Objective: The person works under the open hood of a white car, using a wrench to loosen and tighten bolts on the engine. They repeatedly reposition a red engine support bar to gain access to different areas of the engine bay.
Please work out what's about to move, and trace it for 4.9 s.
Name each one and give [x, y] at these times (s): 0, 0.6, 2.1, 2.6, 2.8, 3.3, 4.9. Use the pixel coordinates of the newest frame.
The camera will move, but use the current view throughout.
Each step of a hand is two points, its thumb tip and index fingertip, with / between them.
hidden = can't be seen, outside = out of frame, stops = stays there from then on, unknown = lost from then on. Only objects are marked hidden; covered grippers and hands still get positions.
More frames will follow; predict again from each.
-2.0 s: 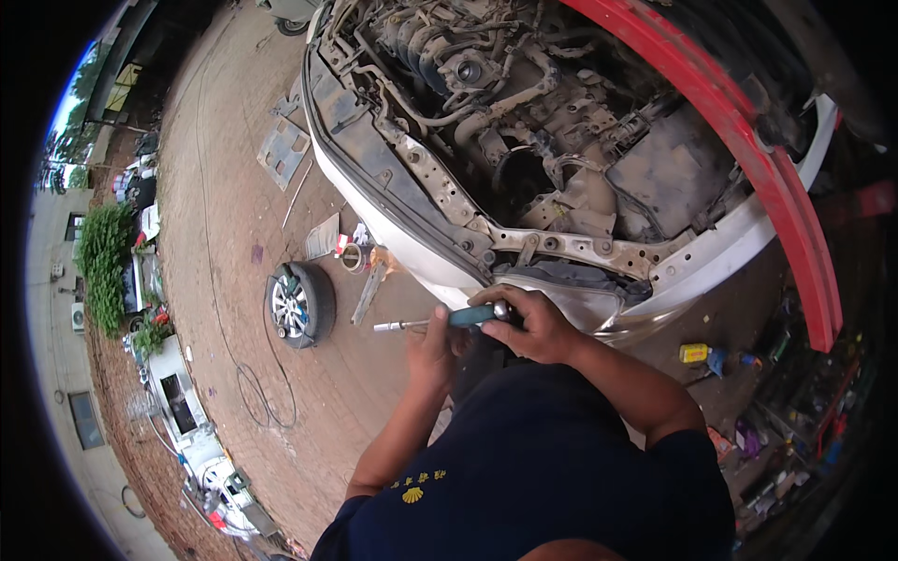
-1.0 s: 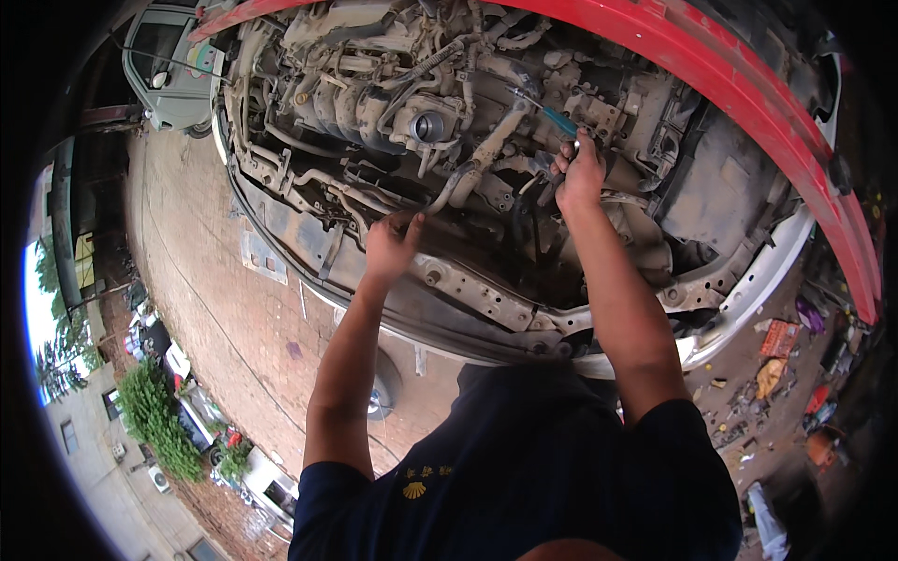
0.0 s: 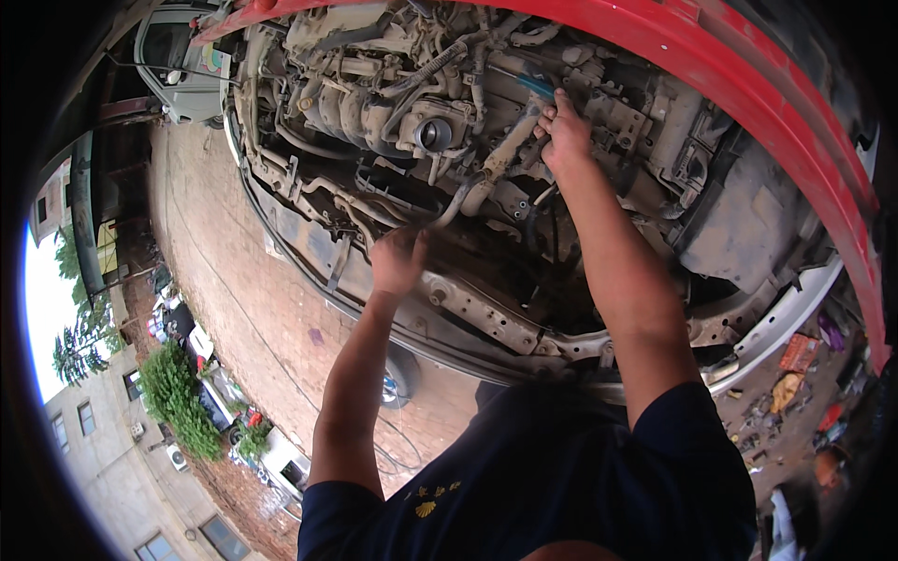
right hand: [556, 91]/[550, 96] [556, 85]/[554, 101] [554, 85]/[551, 98] [561, 80]/[552, 88] [550, 84]/[563, 91] [562, 77]/[575, 78] [545, 72]/[542, 85]

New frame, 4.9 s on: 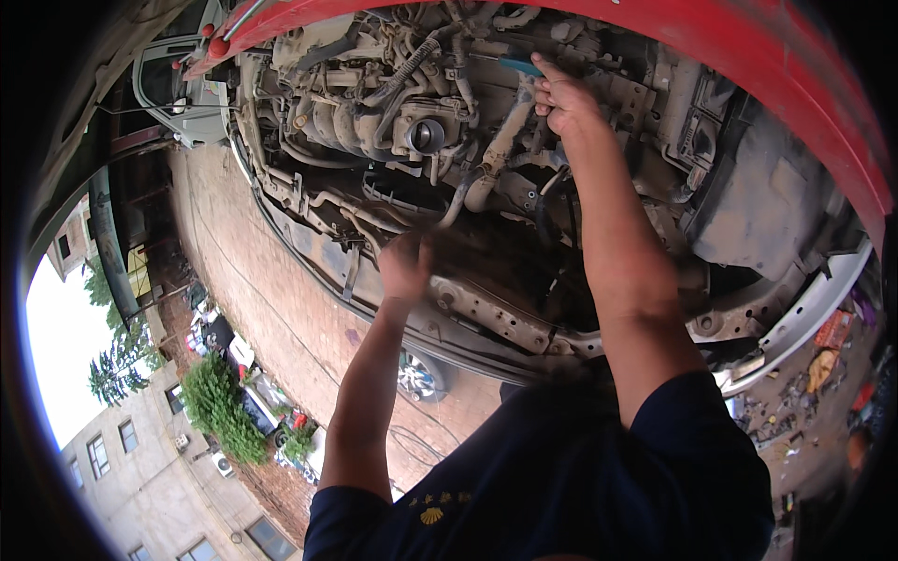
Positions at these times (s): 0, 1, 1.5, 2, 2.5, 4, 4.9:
ratchet wrench with teal-grip socket extension: [521, 67] [528, 72] [530, 59] [522, 67] [528, 66] [516, 67] [489, 75]
left hand: [428, 238]/[423, 237] [545, 133]/[554, 135] [558, 97]/[560, 133] [556, 105]/[563, 108] [561, 107]/[568, 111] [559, 138]/[558, 140] [560, 126]/[558, 111]
right hand: [534, 56]/[534, 70] [540, 57]/[542, 72] [534, 45]/[552, 69] [531, 45]/[537, 73] [539, 48]/[542, 75] [541, 45]/[541, 57] [506, 52]/[517, 60]

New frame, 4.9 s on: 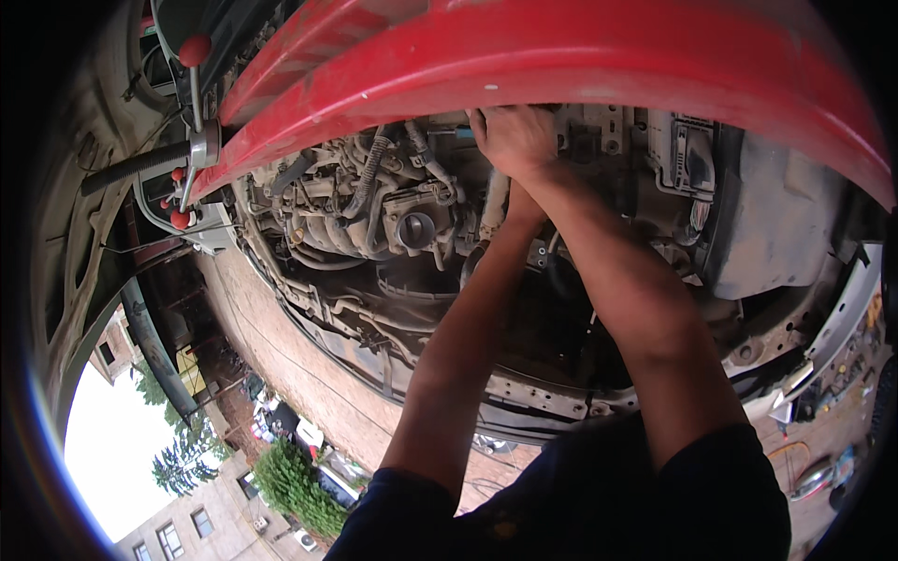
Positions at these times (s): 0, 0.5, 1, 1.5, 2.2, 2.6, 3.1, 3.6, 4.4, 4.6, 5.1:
ratchet wrench with teal-grip socket extension: [466, 135] [474, 124] [490, 115] [491, 115] [480, 132] [508, 106] [502, 110] [503, 107] [465, 129] stops
left hand: [554, 166]/[548, 149] [566, 178]/[552, 142] [550, 178]/[559, 176] [544, 168]/[552, 170] [562, 179]/[561, 164] [544, 165]/[553, 165] [548, 156]/[562, 161] [552, 170]/[562, 171] [545, 171]/[545, 159] [557, 173]/[558, 168] [560, 177]/[558, 171]
right hand: [474, 107]/[489, 110] [486, 90]/[501, 86] [498, 87]/[511, 103] [495, 92]/[515, 113] [490, 112]/[507, 119] [511, 84]/[523, 113] [513, 86]/[523, 107] [501, 82]/[518, 100] [473, 103]/[494, 109] [488, 101]/[509, 105] [474, 118]/[498, 119]

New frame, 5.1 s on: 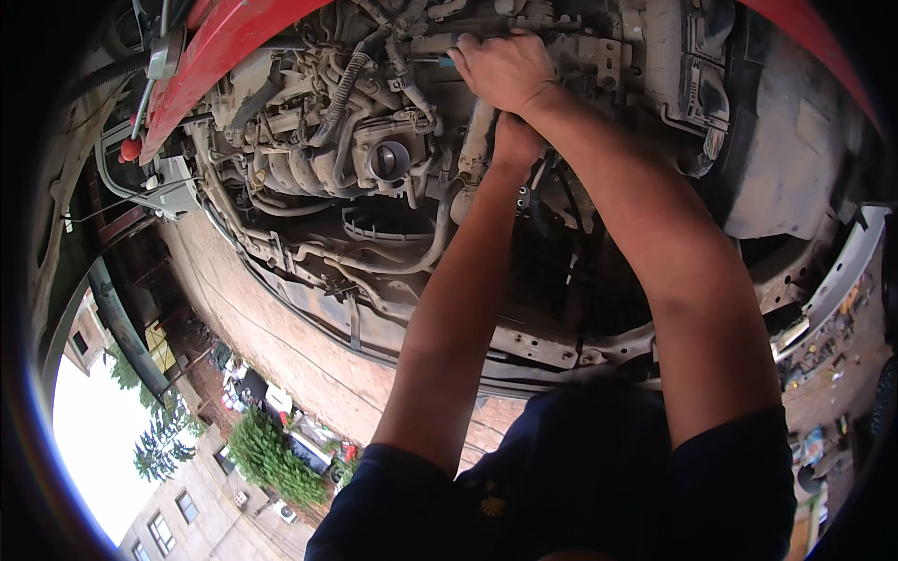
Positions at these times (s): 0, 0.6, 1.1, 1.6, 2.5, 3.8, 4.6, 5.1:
ratchet wrench with teal-grip socket extension: [446, 62] [465, 51] [454, 56] [450, 61] [440, 65] [475, 45] [478, 51] [478, 39]
left hand: [540, 118]/[538, 113] [537, 112]/[541, 110] [537, 112]/[540, 107] [538, 111]/[532, 93] [542, 120]/[541, 108] [531, 95]/[529, 97] [566, 111]/[547, 92] [572, 97]/[542, 75]
right hand: [451, 52]/[476, 56] [470, 35]/[489, 50] [466, 36]/[486, 51] [459, 48]/[484, 59] [447, 60]/[472, 62] [471, 24]/[496, 43] [468, 46]/[501, 40] [467, 37]/[496, 28]

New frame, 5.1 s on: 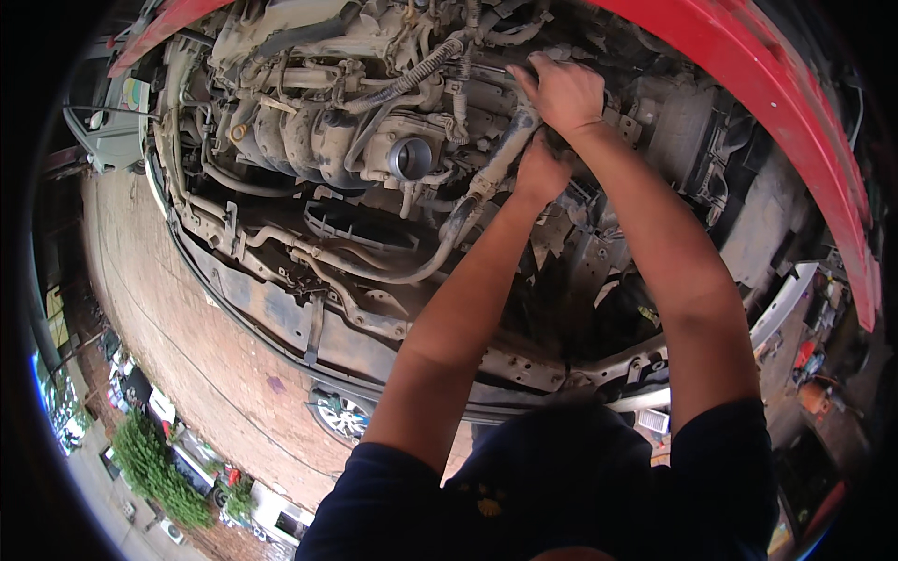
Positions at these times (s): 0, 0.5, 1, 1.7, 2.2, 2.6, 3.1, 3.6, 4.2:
ratchet wrench with teal-grip socket extension: [512, 76] [521, 86] [516, 85] [532, 136] [765, 316] hidden [795, 29] hidden hidden
red engine support bar: [659, 14] [659, 14] [659, 14] [659, 14] [659, 14] [659, 14] [659, 14] outside outside
left hand: [574, 153]/[548, 126] [573, 167]/[551, 162] [573, 152]/[551, 143] outside outside outside outside outside outside
right hand: [516, 71]/[539, 74] [521, 61]/[533, 86] [523, 65]/[536, 80] [543, 124]/[556, 142] [759, 341]/[774, 320] unknown

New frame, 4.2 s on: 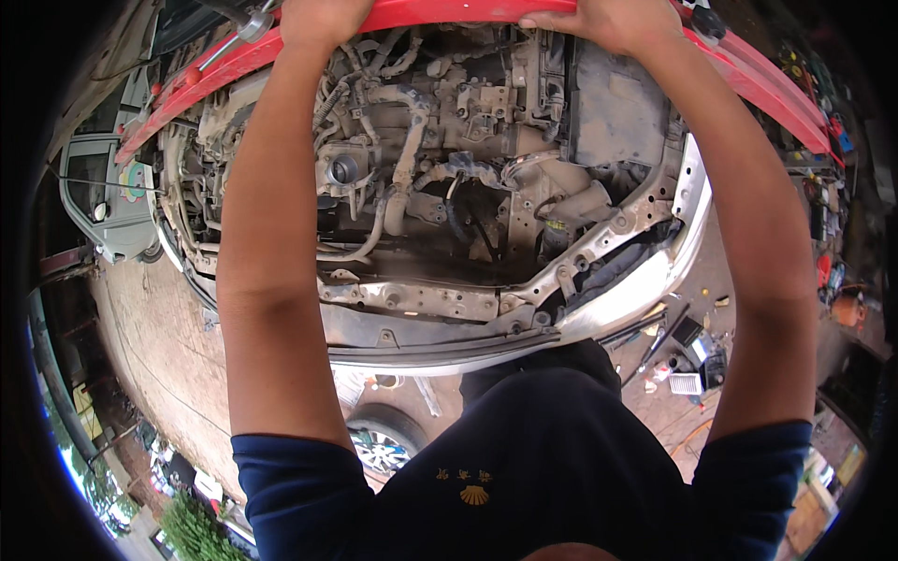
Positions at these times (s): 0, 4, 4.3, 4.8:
red engine support bar: [435, 7] [540, 11] [567, 5] outside
left hand: outside [515, 12]/outside outside outside
right hand: [542, 22]/outside [728, 78]/[753, 51] [759, 100]/[774, 80] [698, 58]/[692, 48]

